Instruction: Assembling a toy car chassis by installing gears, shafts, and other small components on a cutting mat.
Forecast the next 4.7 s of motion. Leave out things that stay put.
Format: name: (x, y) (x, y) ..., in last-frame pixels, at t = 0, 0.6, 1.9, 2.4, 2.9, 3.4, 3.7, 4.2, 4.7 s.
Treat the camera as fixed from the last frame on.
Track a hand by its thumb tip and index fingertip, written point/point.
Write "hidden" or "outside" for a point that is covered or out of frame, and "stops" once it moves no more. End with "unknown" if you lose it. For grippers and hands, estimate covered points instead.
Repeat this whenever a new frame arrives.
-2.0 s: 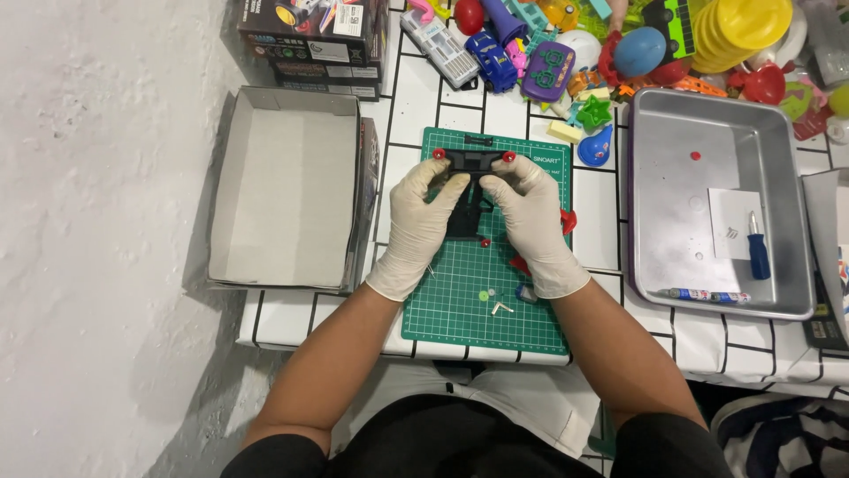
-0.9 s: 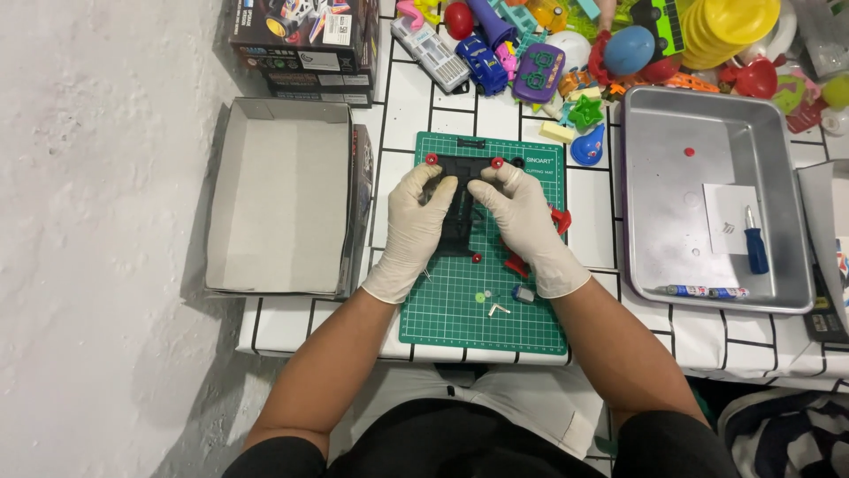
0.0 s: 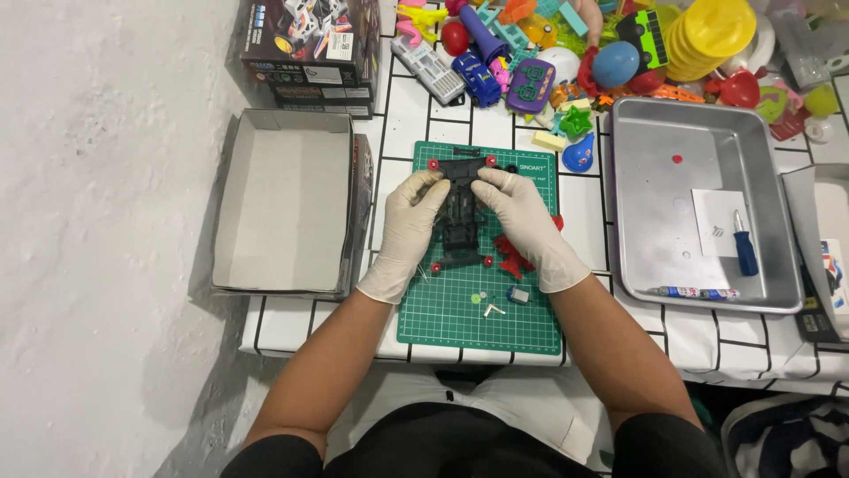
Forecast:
left hand: (451, 181)/(448, 174) (445, 178)/(442, 172) (444, 183)/(438, 170) (425, 178)/(431, 166) (427, 209)/(434, 194) (407, 255)/(409, 246) (410, 261)/(404, 252) (409, 271)/(405, 277) (400, 268)/(396, 269)
right hand: (473, 183)/(471, 175) (466, 198)/(466, 155) (471, 199)/(461, 172) (490, 175)/(483, 167) (522, 183)/(513, 174) (523, 192)/(518, 183) (522, 191)/(517, 184) (521, 192)/(519, 186) (529, 175)/(521, 160)

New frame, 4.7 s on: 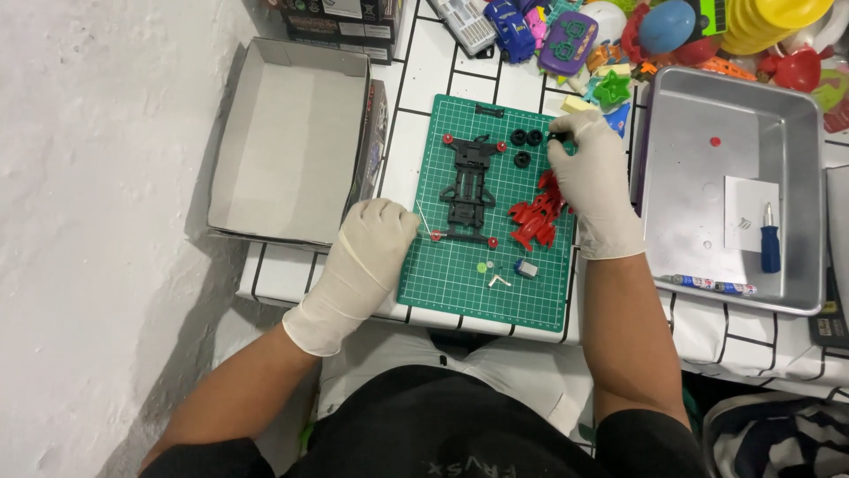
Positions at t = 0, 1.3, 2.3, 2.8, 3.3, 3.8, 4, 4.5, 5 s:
black toy wheel: (558, 138) (530, 128) (526, 138) (555, 118) (552, 134) (568, 142) (565, 141) (555, 139) hidden
thin metal axle: (423, 219) (508, 127) (506, 136) (525, 117) (520, 126) (549, 126) hidden hidden hidden
left hand: (409, 232)/(406, 232) (490, 125)/(491, 121) (492, 134)/(490, 122) (470, 150)/(488, 105) (468, 172)/(486, 144) (464, 150)/(473, 120) (459, 143)/(465, 120) (445, 150)/(461, 129) (421, 197)/(432, 190)
right hand: (556, 144)/(550, 128) (521, 137)/(529, 113) (515, 147)/(523, 123) (545, 124)/(551, 96) (534, 142)/(534, 119) (563, 150)/(566, 129) (558, 147)/(558, 130) (583, 143)/(586, 108) (527, 172)/(526, 157)

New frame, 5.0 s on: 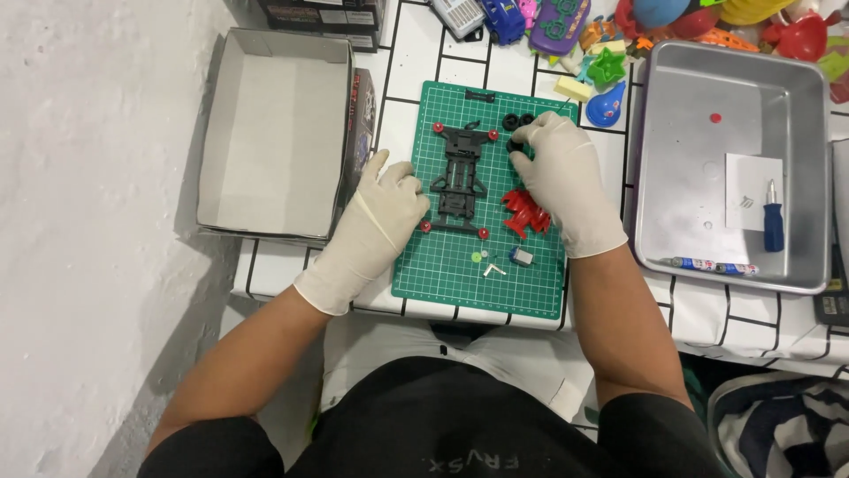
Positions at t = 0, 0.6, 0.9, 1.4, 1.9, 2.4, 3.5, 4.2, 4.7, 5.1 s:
black toy wheel: (516, 146) (523, 147) (510, 138) (514, 119) (507, 118) (503, 120) (500, 135) (536, 120) (556, 112) (549, 109)
thin metal axle: hidden hidden hidden (494, 114) (486, 120) (482, 118) (484, 134) (594, 88) (573, 92) (564, 91)
left hand: (410, 187)/(421, 180) (407, 218)/(400, 219) (387, 208)/(385, 213) (478, 126)/(477, 123) (480, 126)/(476, 125) (474, 120)/(468, 119) (480, 134)/(475, 125) (482, 129)/(449, 66) (483, 129)/(459, 73) (478, 127)/(461, 76)
right hand: (520, 157)/(518, 142) (523, 159)/(515, 140) (512, 154)/(498, 133) (518, 134)/(506, 97) (510, 130)/(505, 101) (505, 129)/(502, 107) (499, 143)/(489, 119) (600, 97)/(607, 87) (562, 106)/(563, 96) (552, 110)/(551, 97)

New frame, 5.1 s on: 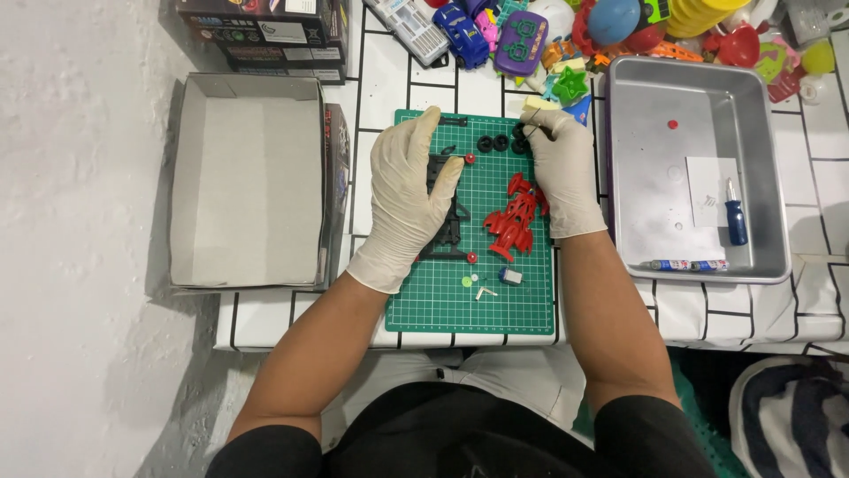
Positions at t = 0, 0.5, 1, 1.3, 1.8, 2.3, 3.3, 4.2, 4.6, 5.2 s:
small silver and blue motor: (511, 275) (511, 275) (511, 275) (511, 275) (511, 275) (511, 275) hidden (491, 298) (494, 289) (480, 274)
left hand: (457, 157)/(436, 110) (458, 158)/(442, 114) (459, 168)/(453, 136) (454, 169)/(456, 165) (449, 209)/(451, 205) (465, 289)/(459, 276) (471, 299)/(463, 282) (483, 302)/(482, 287) (483, 298)/(493, 277) (477, 278)/(478, 261)
right hand: (522, 129)/(520, 117) (534, 129)/(526, 113) (554, 128)/(537, 115) (580, 128)/(580, 106) (576, 203)/(572, 179) (499, 301)/(502, 284) (498, 282)/(496, 274) (480, 309)/(494, 288) (477, 300)/(492, 272) (481, 279)/(479, 265)

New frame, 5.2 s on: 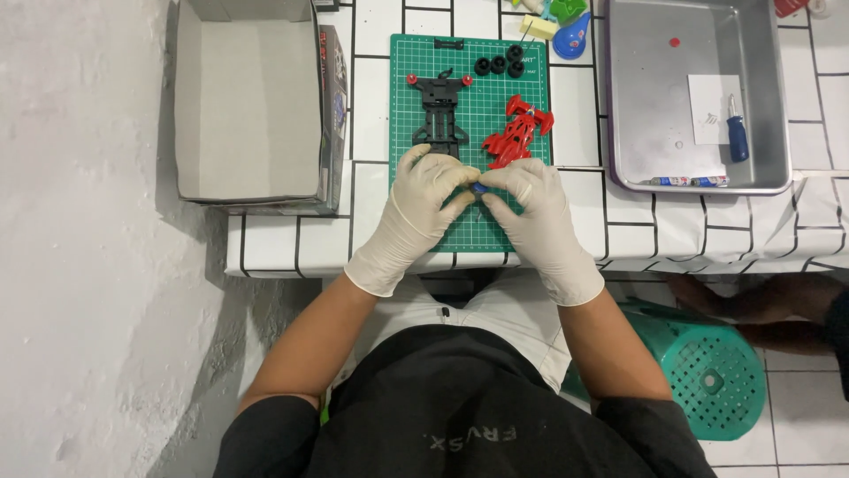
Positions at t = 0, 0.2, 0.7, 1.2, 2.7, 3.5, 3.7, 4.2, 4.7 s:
small silver and blue motor: (479, 190) (476, 191) (474, 193) (472, 194) (476, 190) (457, 193) (455, 193) (457, 199) (477, 229)
left hand: (476, 196)/(476, 176) (474, 195)/(473, 178) (482, 198)/(471, 178) (485, 200)/(471, 183) (487, 199)/(471, 183) (467, 198)/(465, 190) (464, 199)/(460, 188) (470, 206)/(463, 199) (489, 244)/(470, 236)
right hand: (481, 196)/(478, 180) (482, 196)/(479, 183) (479, 197)/(475, 188) (474, 191)/(478, 192) (486, 182)/(483, 175) (466, 226)/(478, 198) (476, 223)/(492, 194) (466, 234)/(473, 206) (472, 261)/(480, 222)

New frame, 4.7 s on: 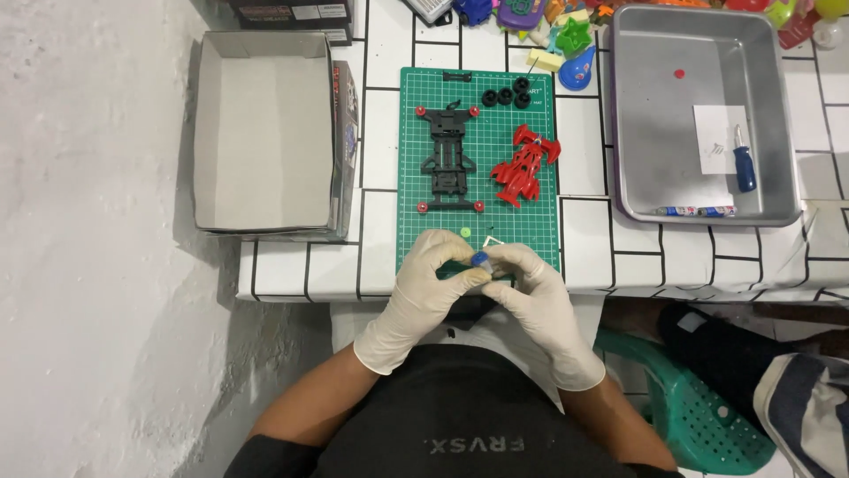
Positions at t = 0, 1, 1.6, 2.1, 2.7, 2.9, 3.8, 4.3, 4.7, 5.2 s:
small silver and blue motor: (482, 262) (514, 219) (512, 219) (512, 219) (512, 219) (512, 219) (512, 219) (512, 219) (512, 219) hidden
small metal contact strip: (497, 240) (498, 240) (478, 265) hidden hidden hidden hidden hidden hidden hidden
left hand: (493, 276)/(474, 267) (495, 250)/(487, 248) (474, 266)/(479, 262) (447, 205)/(419, 150) (456, 208)/(424, 149) (457, 209)/(425, 149) (457, 208)/(431, 148) stops
right hand: (477, 291)/(484, 252) (523, 244)/(523, 223) (478, 266)/(483, 261) (470, 197)/(472, 193) (460, 176)/(454, 174) (460, 176)/(453, 174) (459, 174)/(451, 173) (460, 179)/(458, 180) stops

